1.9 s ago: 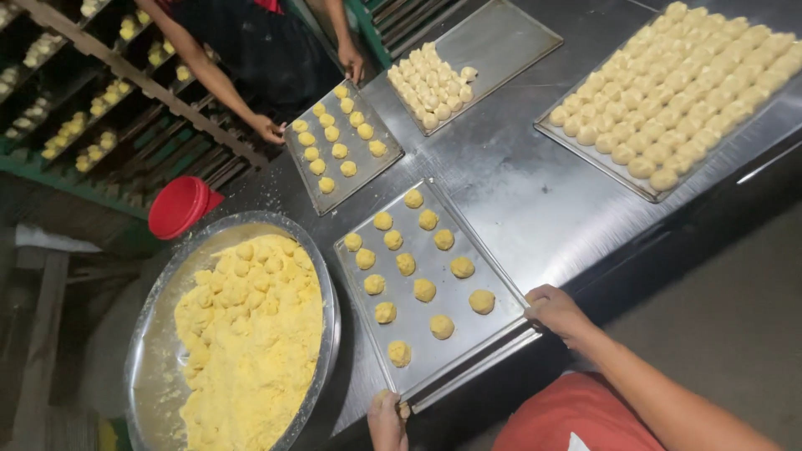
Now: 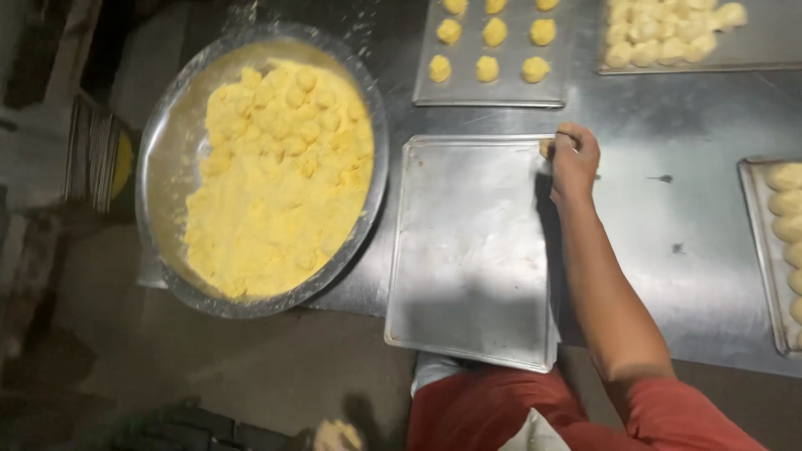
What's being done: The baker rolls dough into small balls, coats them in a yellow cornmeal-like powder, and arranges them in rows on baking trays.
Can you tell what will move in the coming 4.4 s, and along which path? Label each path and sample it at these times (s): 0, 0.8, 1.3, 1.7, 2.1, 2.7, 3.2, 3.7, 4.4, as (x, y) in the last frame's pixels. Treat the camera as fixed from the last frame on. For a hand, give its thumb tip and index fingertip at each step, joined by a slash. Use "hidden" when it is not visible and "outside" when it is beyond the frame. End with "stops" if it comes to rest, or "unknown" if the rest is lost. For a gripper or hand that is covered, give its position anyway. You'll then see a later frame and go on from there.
metal baking tray: (474, 251) (472, 231) stops
yellow coated dough ball: hidden hidden hidden (187, 245) (201, 250) (215, 247) (222, 258) (427, 228) (421, 157)
yellow coated dough ball: hidden hidden hidden hidden hidden hidden (303, 230) (508, 206) (469, 153)
right hand: (558, 136)/(560, 125) (300, 174)/(303, 145) (277, 120)/(286, 105) (263, 165)/(268, 157) (277, 144)/(278, 114) (187, 212)/(207, 201) (242, 241)/(246, 216) (471, 203)/(487, 190) (485, 187)/(493, 165)

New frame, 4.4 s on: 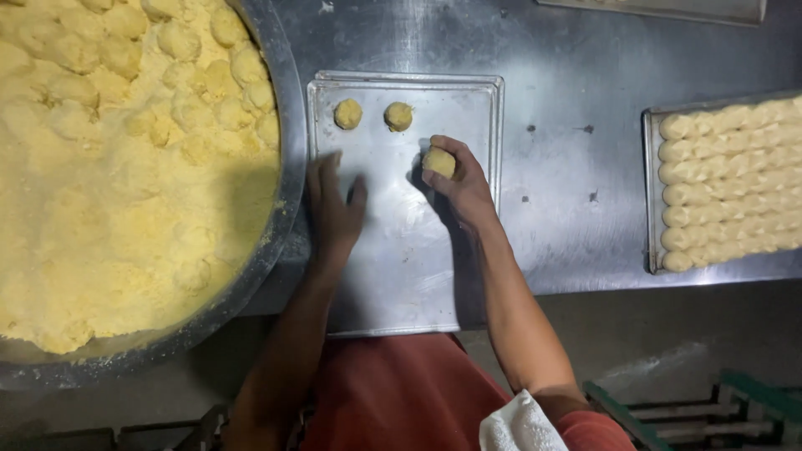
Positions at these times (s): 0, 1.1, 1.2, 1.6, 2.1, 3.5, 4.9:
yellow coated dough ball: (439, 163) (446, 105) (452, 109) (447, 106) stops
yellow coated dough ball: hidden hidden hidden hidden hidden (32, 241) (315, 224)
yellow coated dough ball: hidden hidden hidden hidden hidden (93, 208) (386, 178)
left hand: (358, 180)/(336, 154) outside outside/(176, 447) (44, 281)/(18, 251) (88, 113)/(81, 77) outside (316, 243)/(301, 220)
right hand: (425, 170)/(432, 141) (432, 119)/(449, 100) (436, 118)/(457, 103) (187, 172)/(173, 139) (134, 115)/(115, 55) outside/(22, 217) (358, 196)/(384, 176)

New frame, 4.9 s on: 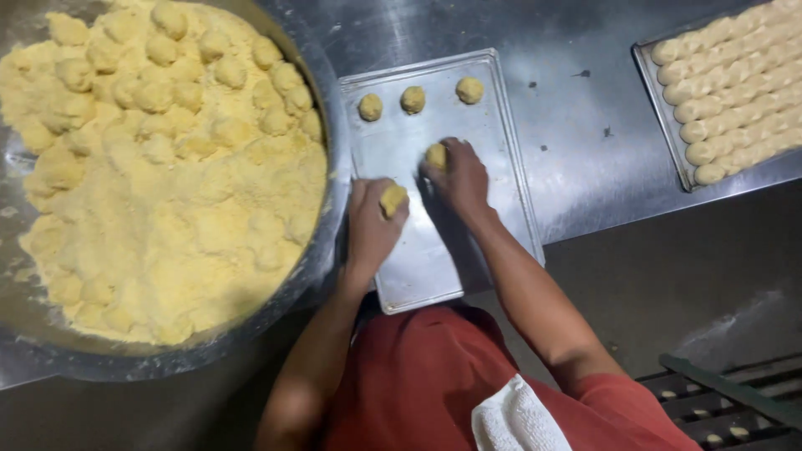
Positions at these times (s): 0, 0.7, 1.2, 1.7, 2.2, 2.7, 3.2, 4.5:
yellow coated dough ball: (392, 199) (382, 150) (370, 151) stops
yellow coated dough ball: (436, 157) (493, 135) (475, 132) stops
yellow coated dough ball: hidden hidden hidden hidden hidden hidden (81, 215) (133, 244)
left hand: (404, 205)/(390, 186) (403, 153)/(380, 137) (392, 246)/(387, 229) (143, 135)/(104, 112) (110, 180)/(86, 151) (85, 195)/(49, 172) (15, 258)/outside (110, 272)/(67, 247)
right hand: (424, 167)/(442, 144) (488, 145)/(501, 118) (509, 145)/(524, 125) (448, 225)/(445, 216) (220, 174)/(204, 148) (150, 117)/(146, 121) (141, 161)/(122, 134) (115, 249)/(136, 208)

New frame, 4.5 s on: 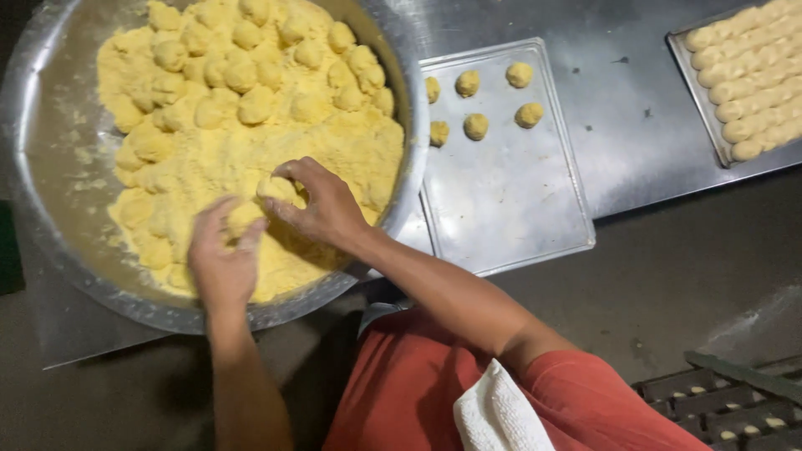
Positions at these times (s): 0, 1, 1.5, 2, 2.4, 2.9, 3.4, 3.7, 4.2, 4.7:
yellow coated dough ball: (529, 114) (529, 114) (529, 114) (529, 114) (539, 130) (533, 124) stops
yellow coated dough ball: (243, 218) (438, 180) (443, 184) stops
yellow coated dough ball: (276, 190) (526, 186) (548, 181) (538, 162) (542, 164) stops
yellow coated dough ball: hidden hidden hidden hidden hidden hidden (342, 214) (309, 213) (288, 201) (301, 205)
yellow coated dough ball: hidden hidden hidden hidden hidden hidden hidden hidden (332, 157) (428, 182)
left hand: (256, 226)/(229, 201) (481, 177)/(463, 153) (518, 183)/(498, 152) (515, 184)/(511, 150) (484, 264)/(469, 241) (375, 241)/(349, 227) (351, 228)/(333, 203) (312, 219)/(291, 209) (307, 206)/(281, 187) (307, 217)/(290, 190)
right hand: (274, 199)/(284, 168) (527, 188)/(532, 167) (554, 184)/(566, 168) (546, 171)/(556, 144) (552, 138)/(559, 109) (520, 133)/(523, 111) (359, 206)/(360, 192) (352, 218)/(351, 178) (328, 188)/(312, 146) (323, 186)/(316, 160)

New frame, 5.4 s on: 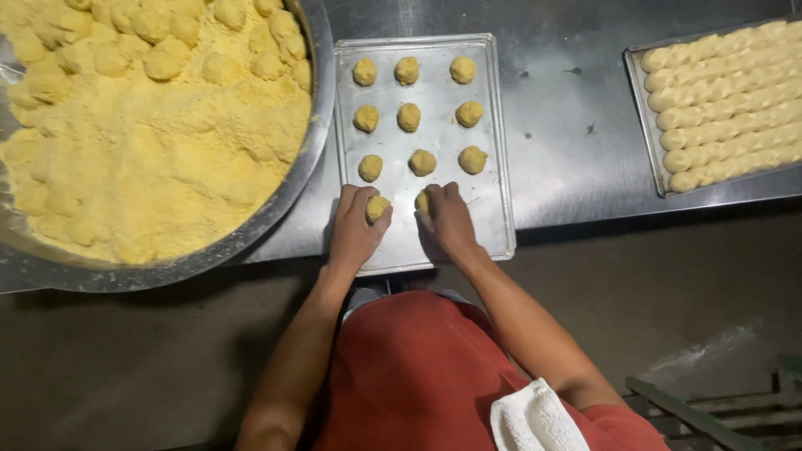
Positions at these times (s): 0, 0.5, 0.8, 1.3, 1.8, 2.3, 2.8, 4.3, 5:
yellow coated dough ball: (366, 118) (366, 118) (366, 118) (366, 118) (366, 118) (368, 136) (354, 116) stops
yellow coated dough ball: (469, 114) (469, 114) (469, 114) (469, 114) (469, 114) (469, 114) (463, 125) (454, 95) (454, 95)
yellow coated dough ball: (422, 162) (419, 171) (417, 175) (405, 156) stops
yellow coated dough ball: (376, 207) (389, 226) stops
yellow coated dough ball: (424, 202) (434, 219) (434, 219) (434, 219) (434, 219) (434, 219) (434, 219) (436, 218) (425, 189)
left hand: (388, 212)/(375, 194) (394, 189)/(372, 159) (393, 187)/(371, 160) (371, 216)/(337, 191) (365, 246)/(335, 222) (382, 144)/(372, 117) (399, 182)/(365, 153) (451, 235)/(432, 205) (381, 281)/(362, 257)
right hand: (420, 213)/(428, 188) (421, 187)/(426, 154) (414, 176)/(426, 144) (398, 138)/(404, 109) (397, 92)/(399, 56) (409, 134)/(412, 106) (465, 131)/(476, 105) (474, 164)/(493, 133) (465, 165)/(472, 145)

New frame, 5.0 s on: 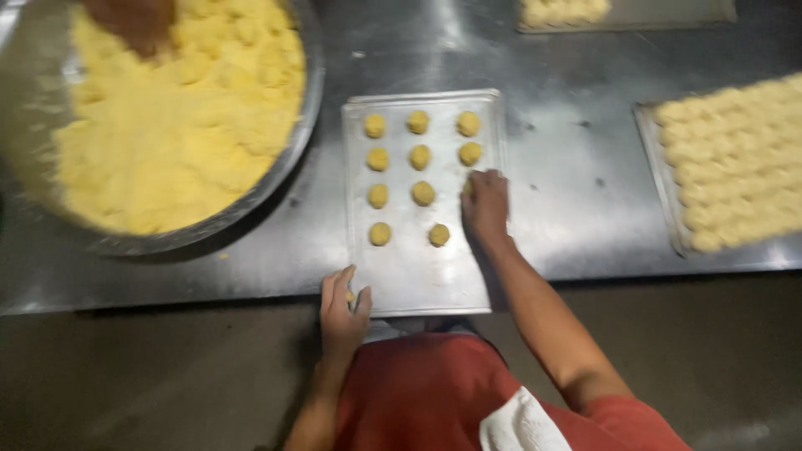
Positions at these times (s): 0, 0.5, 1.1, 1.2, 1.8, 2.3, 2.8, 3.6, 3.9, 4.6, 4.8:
yellow coated dough ball: (469, 189) (443, 174) stops
yellow coated dough ball: hidden hidden hidden hidden hidden hidden (102, 175) (131, 144) (134, 141) (424, 213) (443, 216)
handful of yellow coated dough balls: hidden hidden (68, 180) (61, 173) (20, 178) outside (28, 189) (83, 196) (83, 201) (115, 218) (212, 228)
left hand: (369, 290)/(354, 266) (120, 238)/(84, 220) (92, 187)/(50, 171) (81, 181)/(47, 164) outside outside (7, 181)/(6, 166) (73, 190)/(56, 176) (76, 196)/(57, 187) (105, 215)/(86, 192) (201, 226)/(192, 205)
right hand: (463, 194)/(469, 175) (405, 187)/(414, 170) (330, 197)/(331, 185) (330, 196)/(331, 184) (179, 194)/(169, 178) (85, 217)/(94, 214) (106, 192)/(111, 169) (118, 159)/(130, 126) (123, 159)/(124, 123) (408, 217)/(427, 197) (434, 222)/(452, 206)

